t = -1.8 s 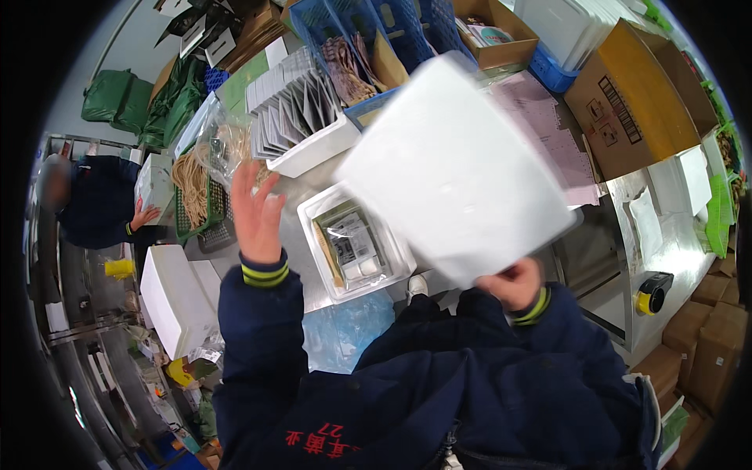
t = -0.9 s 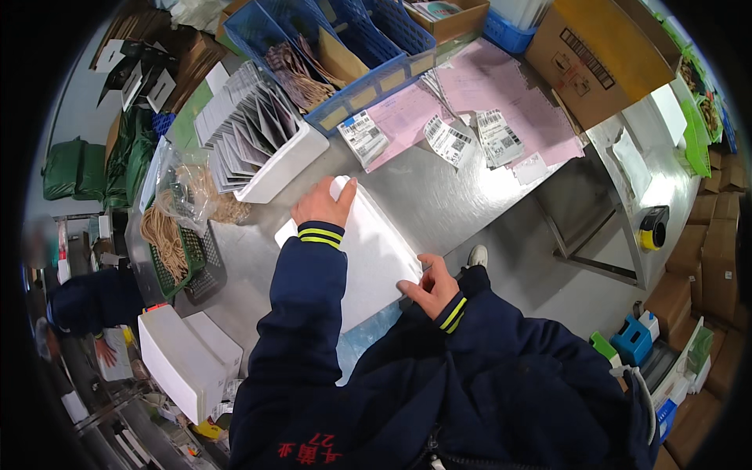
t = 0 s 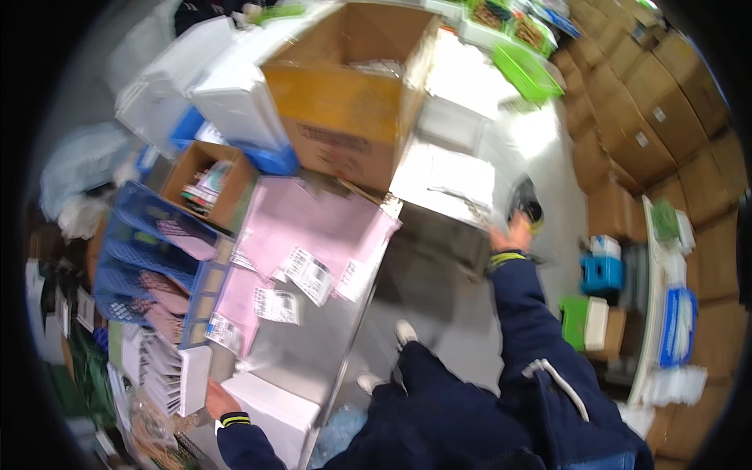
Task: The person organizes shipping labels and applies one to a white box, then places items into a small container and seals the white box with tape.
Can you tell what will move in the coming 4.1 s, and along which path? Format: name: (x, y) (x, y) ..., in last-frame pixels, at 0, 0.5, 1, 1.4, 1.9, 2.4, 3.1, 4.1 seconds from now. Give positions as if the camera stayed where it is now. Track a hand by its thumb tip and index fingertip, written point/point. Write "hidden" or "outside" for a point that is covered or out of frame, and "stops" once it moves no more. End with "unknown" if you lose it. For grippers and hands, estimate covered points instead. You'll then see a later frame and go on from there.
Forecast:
white foam lid: (270, 421) (270, 416) (280, 417) (275, 419) (275, 421) (258, 424) (274, 418) (255, 427)
white foam box: (277, 411) (275, 410) (268, 414) (256, 417) (264, 427) (271, 427) (276, 424) (258, 432)
black and yellow tape dispenser: (525, 206) (523, 217) (271, 344) (261, 359) (278, 379) (338, 412) (357, 438) (332, 442)
left hand: (210, 379)/(208, 381) (214, 374)/(220, 381) (227, 367)/(233, 378) (224, 370)/(224, 367) (230, 374)/(229, 373) (276, 408)/(250, 402) (227, 375)/(226, 372) (254, 397)/(249, 384)
right hand: (493, 230)/(511, 217) (517, 229)/(526, 229) (287, 299)/(293, 318) (267, 319)/(276, 335) (293, 342)/(295, 356) (342, 376)/(339, 389) (376, 421)/(365, 423) (352, 422)/(343, 426)

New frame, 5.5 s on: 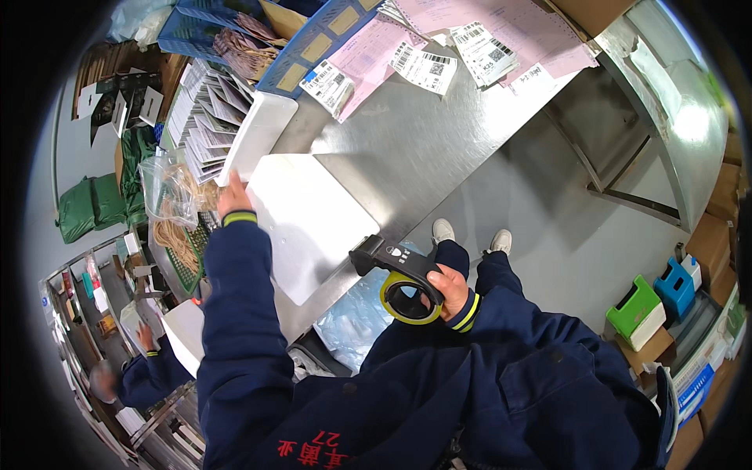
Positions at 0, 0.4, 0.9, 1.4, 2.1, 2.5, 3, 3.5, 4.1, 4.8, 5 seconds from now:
white foam lid: (308, 223) (300, 208) (301, 216) (286, 225) (282, 224) (286, 228) (282, 229) (307, 228) (320, 226) (257, 189) (249, 193)
white foam box: (310, 223) (308, 210) (305, 216) (301, 220) (301, 218) (302, 225) (299, 228) (318, 225) (327, 224) (283, 204) (274, 205)
black and yellow tape dispenser: (404, 283) (341, 145) (406, 262) (672, 143) (698, 169) stops
left hand: (232, 175)/(236, 181) (310, 208)/(286, 184) (313, 202)/(295, 180) (350, 243)/(306, 206) (363, 241)/(319, 205) (348, 262)/(335, 223) (295, 286)/(298, 273) (260, 276)/(253, 258) (247, 250)/(244, 242) (248, 263)/(229, 243) (241, 253)/(220, 236)
right hand: (429, 274)/(413, 270) (350, 104)/(343, 119) (409, 247)/(406, 258) (655, 150)/(663, 154) (354, 243)/(344, 195) (305, 157)/(308, 161) (339, 190)/(333, 186) (374, 323)/(347, 303) (378, 289)/(370, 272) (340, 167)/(333, 175) (326, 172)/(322, 177)

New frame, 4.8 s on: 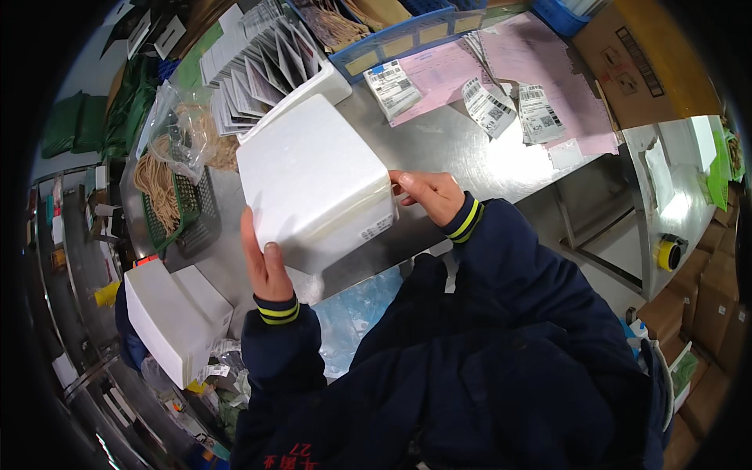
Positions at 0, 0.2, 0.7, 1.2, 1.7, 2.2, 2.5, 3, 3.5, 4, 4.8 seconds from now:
white foam lid: (308, 164) (298, 166) (323, 197) stops
white foam box: (320, 188) (311, 187) (330, 200) (335, 198) stops
left hand: (269, 241)/(247, 213) (266, 228)/(240, 201) (340, 271)/(294, 251) (330, 295)/(299, 275) (476, 191)/(467, 177) (467, 122)/(454, 111) (501, 137)/(496, 122) (533, 134)/(543, 113) (534, 122)/(531, 117) (546, 130)/(543, 119) (537, 126)/(535, 119)
right hand: (406, 175)/(386, 177) (393, 174)/(376, 176) (414, 200)/(402, 187) (434, 221)/(425, 207) (497, 133)/(493, 144) (546, 150)/(546, 148) (553, 133)/(559, 124) (563, 115)/(559, 111) (561, 138)/(563, 126) (561, 119)/(557, 113) (562, 142)/(562, 130)

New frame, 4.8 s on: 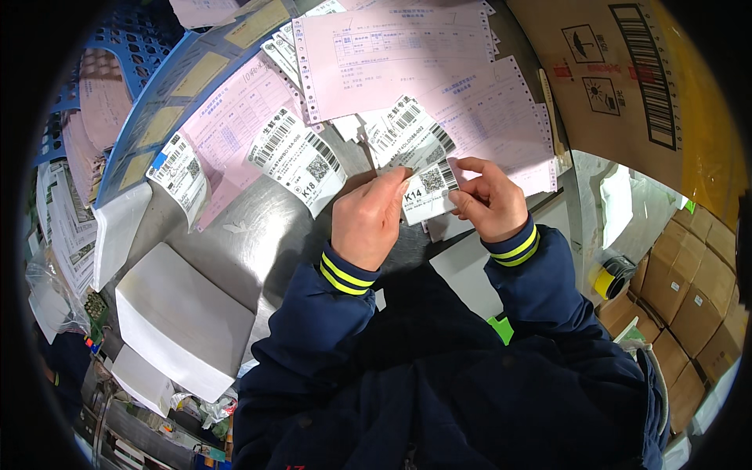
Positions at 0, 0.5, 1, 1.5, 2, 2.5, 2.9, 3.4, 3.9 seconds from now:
Z810 shipping label: hidden hidden (437, 196) (450, 185) (489, 191) (431, 275) (308, 385) (275, 429) (475, 269)
stack of shipping labels (K25 on top): (414, 153) (408, 146) (416, 140) (427, 133) (427, 128) (427, 140) stops
left hand: (404, 185)/(403, 170) (415, 194)/(407, 173) (412, 189)/(418, 168) (412, 172)/(429, 144) (409, 165)/(425, 139) (399, 245)/(393, 190) (310, 333)/(313, 293) (278, 375)/(283, 355) (375, 281)/(367, 262)
right hand: (455, 195)/(459, 166) (442, 159)/(439, 135) (447, 187)/(455, 164) (455, 180)/(447, 176) (509, 215)/(509, 224) (459, 258)/(460, 265) (376, 334)/(381, 337) (331, 383)/(346, 386) (491, 254)/(489, 250)

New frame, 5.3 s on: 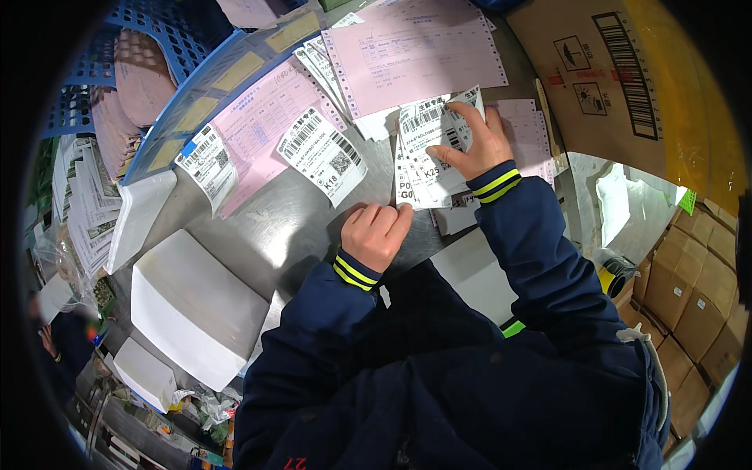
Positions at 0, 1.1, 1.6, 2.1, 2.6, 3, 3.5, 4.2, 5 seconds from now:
Z810 shipping label: (468, 106) (503, 134) stops
left hand: (402, 216)/(405, 210) (416, 163)/(417, 152) (427, 174)/(430, 151) (414, 161)/(417, 147) (418, 168)/(414, 160) (424, 166)/(414, 160) (426, 169)/(418, 162) (415, 150)/(404, 158) (421, 162)/(411, 156)
right hand: (437, 152)/(455, 107) (515, 154)/(534, 125) (465, 164)/(465, 148) (446, 203)/(453, 173) (470, 157)/(449, 176) (455, 181)/(437, 188) (464, 166)/(429, 186) (439, 202)/(431, 205) (447, 194)/(454, 169)

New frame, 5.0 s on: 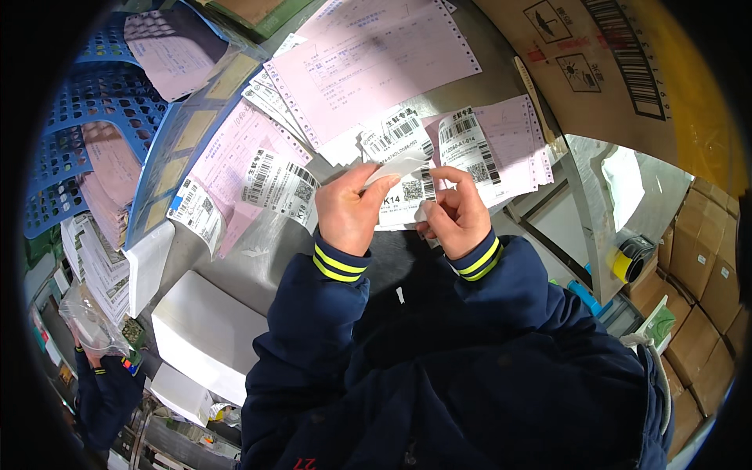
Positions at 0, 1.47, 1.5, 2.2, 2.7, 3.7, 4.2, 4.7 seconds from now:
Z810 shipping label: (469, 149) (469, 149) (469, 149) (469, 149) (469, 149) (475, 129) (423, 174) (413, 169)
stack of shipping labels (K25 on top): (399, 162) (397, 168) (397, 168) (397, 163) (398, 162) (398, 161) (387, 178) (399, 159)
left hand: (394, 179)/(384, 172) (382, 164)/(372, 178) (381, 164)/(372, 178) (376, 176)/(372, 177) (371, 216)/(382, 187) (376, 156)/(349, 121) (372, 149)/(369, 141) (379, 150)/(384, 145)
right hand: (428, 207)/(433, 178) (424, 194)/(421, 206) (424, 193)/(421, 207) (425, 186)/(420, 198) (429, 185)/(419, 190) (480, 133)/(475, 117) (433, 172)/(422, 173) (418, 162)/(406, 166)

